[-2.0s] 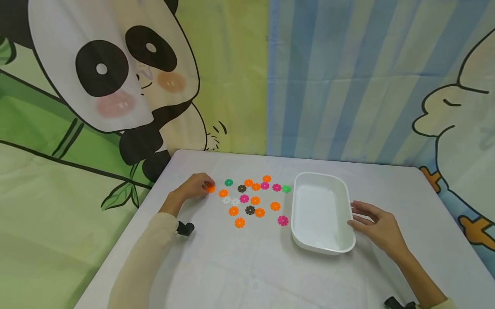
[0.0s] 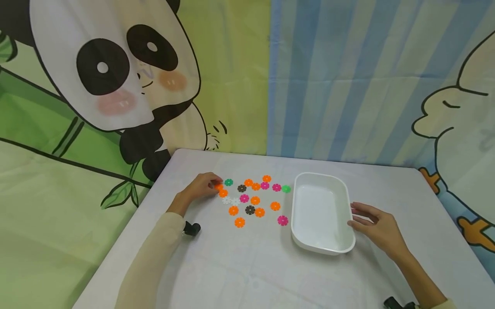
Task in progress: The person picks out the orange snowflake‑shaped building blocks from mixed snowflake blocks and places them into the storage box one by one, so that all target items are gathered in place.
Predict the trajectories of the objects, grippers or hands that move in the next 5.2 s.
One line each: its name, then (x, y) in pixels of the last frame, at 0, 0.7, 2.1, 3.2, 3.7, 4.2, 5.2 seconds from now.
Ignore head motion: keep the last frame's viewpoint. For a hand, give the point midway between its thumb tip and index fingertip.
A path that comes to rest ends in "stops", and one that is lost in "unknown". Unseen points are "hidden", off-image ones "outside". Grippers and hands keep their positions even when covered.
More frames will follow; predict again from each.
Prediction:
orange snowflake block: (219, 187) (217, 188) (213, 185) (282, 171) (315, 167) (335, 165) (337, 192)
left hand: (218, 188) (214, 189) (214, 189) (281, 172) (317, 168) (335, 165) (337, 192)

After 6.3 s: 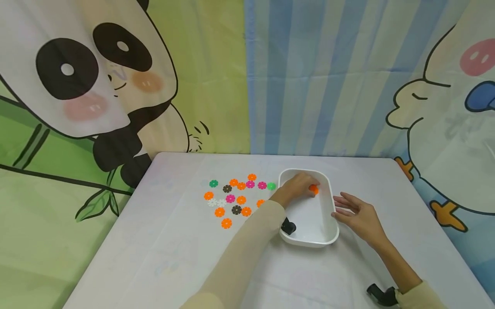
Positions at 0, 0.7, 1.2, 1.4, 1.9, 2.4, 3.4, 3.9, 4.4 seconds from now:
orange snowflake block: (251, 177) (251, 177) (251, 177) (251, 177) (252, 178) (252, 177) (293, 156) (315, 160) (317, 182)
left hand: (316, 191) (316, 190) (296, 166) (270, 165) (250, 175) (251, 176) (293, 154) (315, 160) (317, 181)

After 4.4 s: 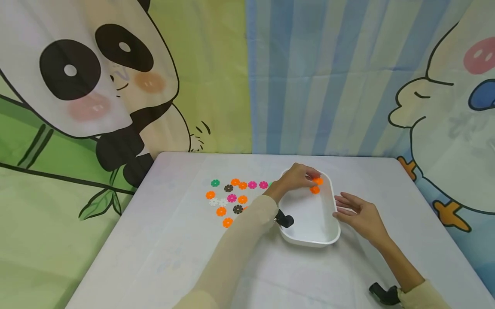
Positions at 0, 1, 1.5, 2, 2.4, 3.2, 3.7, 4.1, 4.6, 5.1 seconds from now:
orange snowflake block: (318, 181) (316, 198) stops
orange snowflake block: (235, 182) (235, 182) (235, 182) (235, 182) (235, 182) (235, 182) (244, 172) (268, 172) (299, 187) (315, 200)
left hand: (318, 180) (317, 197) (319, 196) (301, 163) (256, 170) (236, 182) (245, 173) (269, 173) (300, 189) (317, 203)

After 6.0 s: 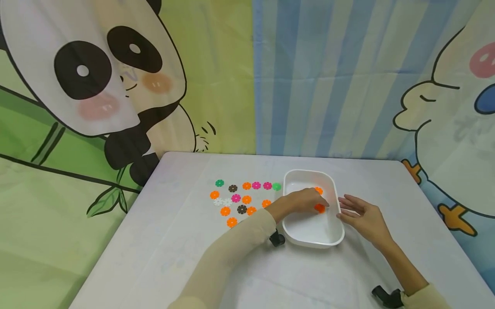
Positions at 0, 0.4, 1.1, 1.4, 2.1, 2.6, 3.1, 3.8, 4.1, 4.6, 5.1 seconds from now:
left hand: (323, 211) (322, 209) (273, 173) (249, 184) (248, 187) (247, 184) (244, 187) (245, 190) (245, 190) stops

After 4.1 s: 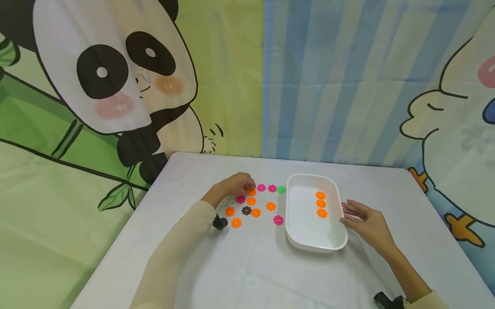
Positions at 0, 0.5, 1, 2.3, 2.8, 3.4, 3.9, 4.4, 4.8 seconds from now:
orange snowflake block: (252, 192) (252, 192) (251, 192) (254, 200) (259, 190) (286, 191) (315, 201) (323, 223) (321, 224)
left hand: (250, 192) (252, 193) (252, 194) (253, 202) (256, 188) (282, 189) (312, 199) (320, 218) (319, 220)

